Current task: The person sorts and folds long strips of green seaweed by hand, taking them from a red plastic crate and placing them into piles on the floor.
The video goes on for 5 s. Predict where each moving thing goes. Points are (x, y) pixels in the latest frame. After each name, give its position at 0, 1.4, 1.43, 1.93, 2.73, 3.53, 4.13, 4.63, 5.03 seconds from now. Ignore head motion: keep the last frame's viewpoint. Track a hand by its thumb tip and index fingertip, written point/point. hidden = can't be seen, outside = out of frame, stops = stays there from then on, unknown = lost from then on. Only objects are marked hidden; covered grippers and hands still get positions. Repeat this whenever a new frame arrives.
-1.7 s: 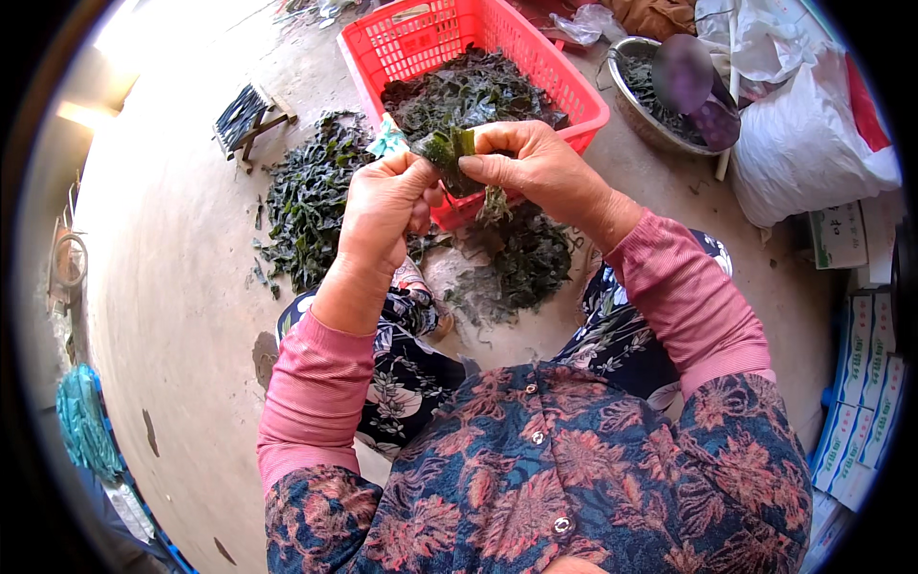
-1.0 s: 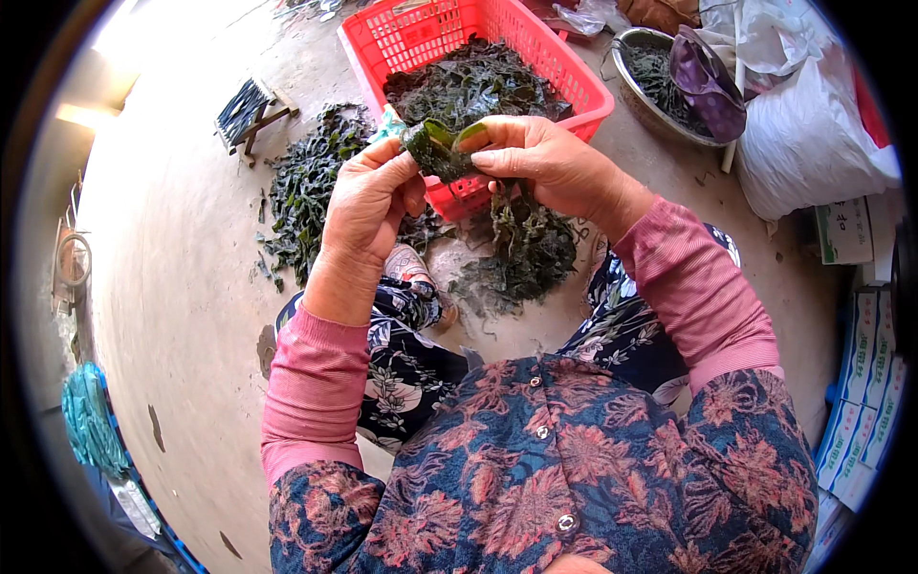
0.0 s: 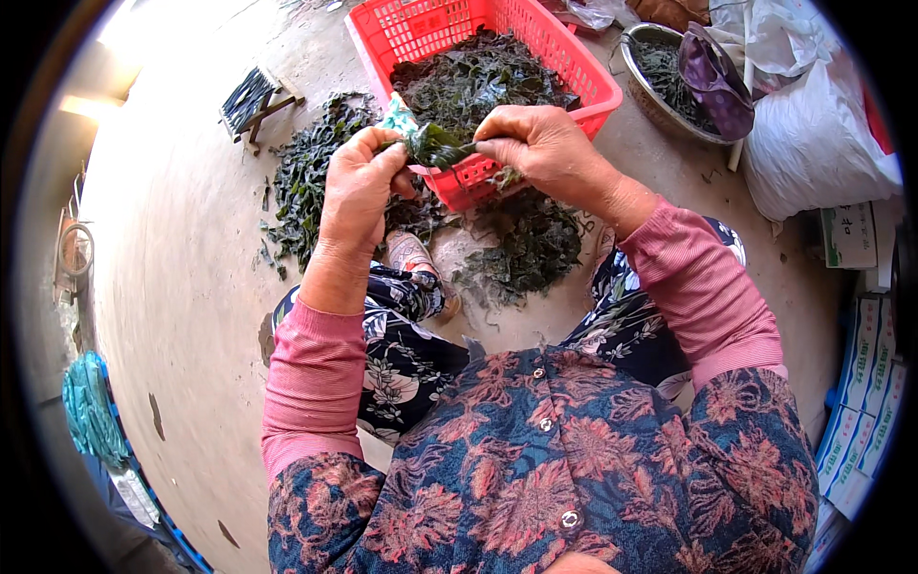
dark green seaweed strip: (440, 146) (423, 190) (476, 220) (503, 147) (564, 163) hidden hidden hidden hidden
wide green seaweed frond: hidden hidden hidden hidden hidden (495, 106) (498, 24) (524, 34) (526, 57)
left hand: (404, 146)/(407, 141) (371, 193)/(372, 189) (363, 196)/(365, 191) (467, 175)/(463, 148) (533, 247)/(527, 231) (502, 291)/(511, 258) (513, 212)/(517, 174) (498, 38)/(497, 27) (528, 88)/(502, 14)
right hand: (483, 149)/(481, 145) (474, 190)/(472, 189) (479, 195)/(479, 195) (510, 135)/(489, 132) (585, 177)/(572, 168) (509, 100)/(521, 96) (540, 2)/(541, 2) (568, 1)/outside (562, 28)/(563, 26)

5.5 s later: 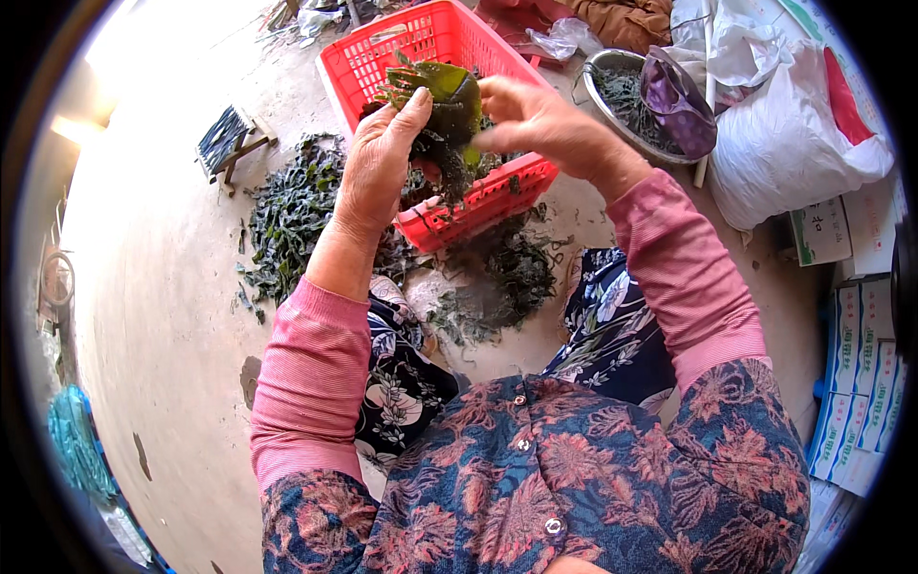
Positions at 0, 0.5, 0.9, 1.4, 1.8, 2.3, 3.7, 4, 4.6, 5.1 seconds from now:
wide green seaweed frond: (445, 112) (367, 128) (282, 135) (455, 161) (473, 163) (484, 162) (485, 168) (493, 171) (543, 180) (525, 191)
left hand: (418, 93)/(444, 93) (280, 101)/(295, 96) (257, 112)/(276, 108) (403, 91)/(445, 113) (446, 129)/(453, 123) (447, 144)/(452, 132) (468, 136)/(466, 112) (473, 158)/(468, 126) (466, 190)/(465, 170) (508, 212)/(503, 216)
right hand: (477, 141)/(459, 119) (503, 161)/(512, 159) (547, 146)/(549, 137) (464, 140)/(449, 145) (479, 142)/(460, 133) (504, 91)/(491, 93) (487, 137)/(475, 136) (488, 142)/(476, 142) (527, 155)/(526, 158) (516, 162)/(513, 166)

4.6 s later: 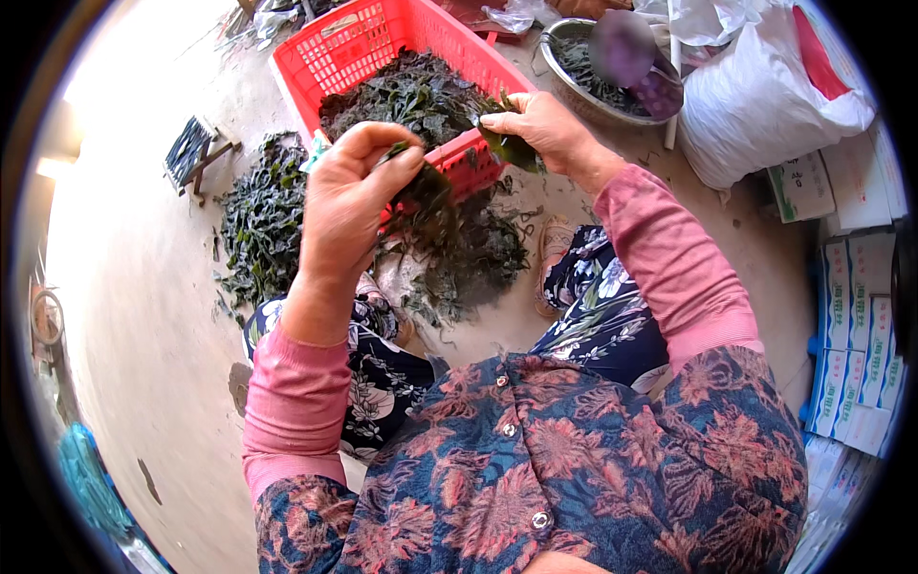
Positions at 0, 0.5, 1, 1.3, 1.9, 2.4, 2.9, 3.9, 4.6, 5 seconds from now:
wide green seaweed frond: (505, 141) (487, 156) (508, 169) (492, 170) (488, 141) (508, 133) (518, 132) (473, 183) (369, 189) (362, 187)
left hand: (417, 154)/(415, 134) (470, 179)/(464, 183) (464, 227)/(464, 215) (473, 163)/(468, 148) (468, 143)/(472, 132) (492, 198)/(505, 186) (478, 191)/(490, 195) (459, 196)/(468, 182) (354, 202)/(356, 197) (355, 193)/(357, 196)
right hand: (487, 119)/(486, 123) (475, 127)/(473, 133) (498, 141)/(483, 139) (481, 150)/(464, 148) (484, 88)/(462, 94) (548, 46)/(534, 43) (575, 48)/(569, 43) (477, 210)/(434, 146) (409, 194)/(386, 166) (378, 195)/(377, 182)

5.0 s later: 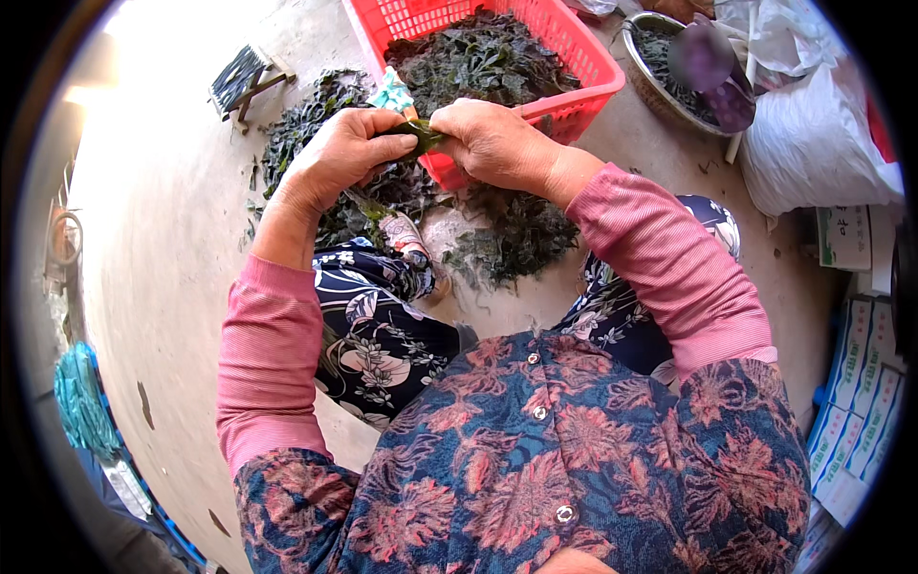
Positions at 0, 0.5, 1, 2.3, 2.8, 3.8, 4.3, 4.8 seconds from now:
wide green seaweed frond: (420, 136) (421, 138) (408, 90) (487, 79) (522, 81) (482, 116) hidden hidden
left hand: (413, 142)/(414, 145) (408, 147)/(404, 144) (410, 86)/(418, 78) (476, 78)/(486, 73) (487, 76)/(493, 71) (475, 107)/(496, 106) (462, 129)/(472, 108) (359, 125)/(359, 89)
right hand: (437, 148)/(437, 135) (457, 147)/(456, 139) (464, 98)/(453, 78) (618, 64)/(602, 57) (604, 61)/(593, 58) (660, 103)/(656, 99) (595, 140)/(588, 135) (526, 80)/(523, 72)

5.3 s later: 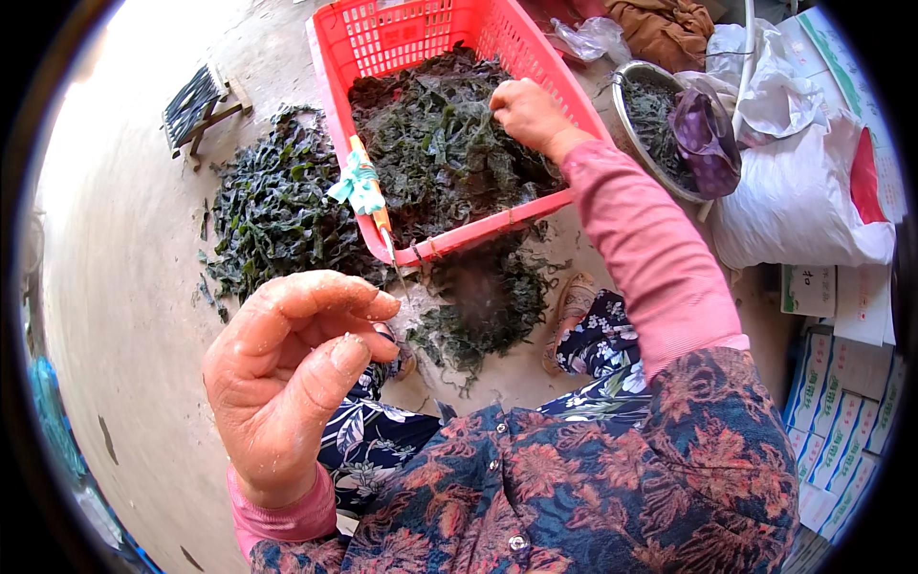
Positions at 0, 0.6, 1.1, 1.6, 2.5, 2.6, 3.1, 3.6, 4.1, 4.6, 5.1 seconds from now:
long green seaweed strip: (485, 115) (673, 108) (617, 219) (528, 285) (635, 177) (630, 181) (685, 278) (717, 257) (597, 212) (544, 253) (641, 235)
left hand: (358, 341)/(356, 287) (564, 200)/(525, 97) (503, 160)/(607, 285) (499, 211)/(521, 158) (399, 175)/(395, 174) (379, 169)/(383, 166) (504, 305)/(504, 301) (646, 292)/(651, 204) (512, 269)/(550, 279) (521, 232)/(574, 236) (548, 299)/(551, 288)
right hand: (499, 111)/(493, 110) (730, 21)/(704, 24) (699, 205)/(689, 159) (599, 373)/(573, 388) (790, 153)/(772, 124) (793, 150)/(790, 144) (833, 151)/(826, 138) unknown

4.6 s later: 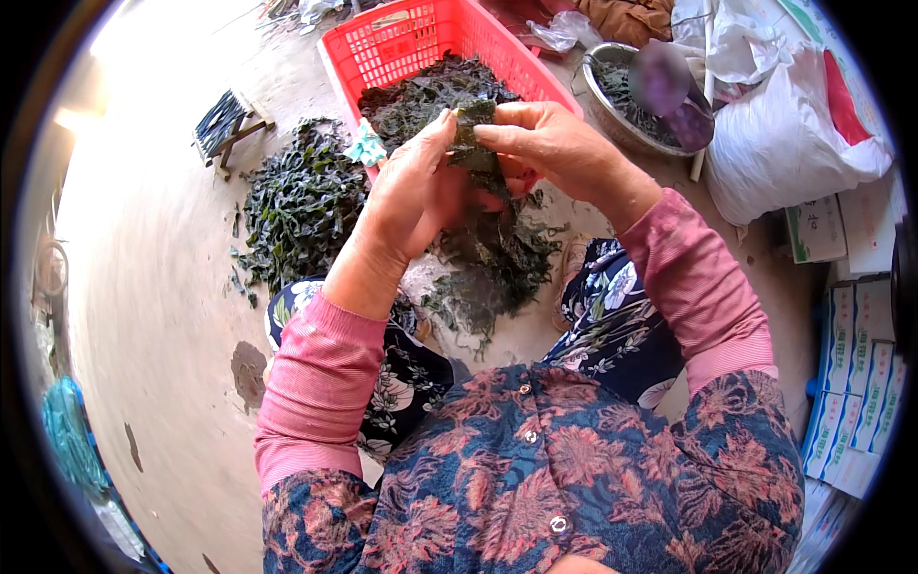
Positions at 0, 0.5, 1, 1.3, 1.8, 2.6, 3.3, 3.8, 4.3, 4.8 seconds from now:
long green seaweed strip: (476, 132) (557, 125) (497, 118) (492, 119) (501, 123) (453, 145) (439, 118) (437, 149) (450, 135) (445, 142)
left hand: (450, 110)/(495, 121) (494, 174)/(500, 173) (493, 146)/(489, 138) (468, 147)/(470, 133) (484, 160)/(485, 138) (432, 133)/(430, 117) (381, 111)/(372, 106) (394, 123)/(392, 114) (412, 125)/(405, 111) (397, 130)/(388, 121)
right hand: (482, 137)/(479, 154) (580, 55)/(561, 54) (531, 87)/(527, 81) (544, 81)/(548, 77) (541, 85)/(546, 84) (538, 77)/(523, 62) (520, 140)/(514, 131) (486, 165)/(478, 166) (480, 178)/(476, 170) (506, 186)/(517, 178)

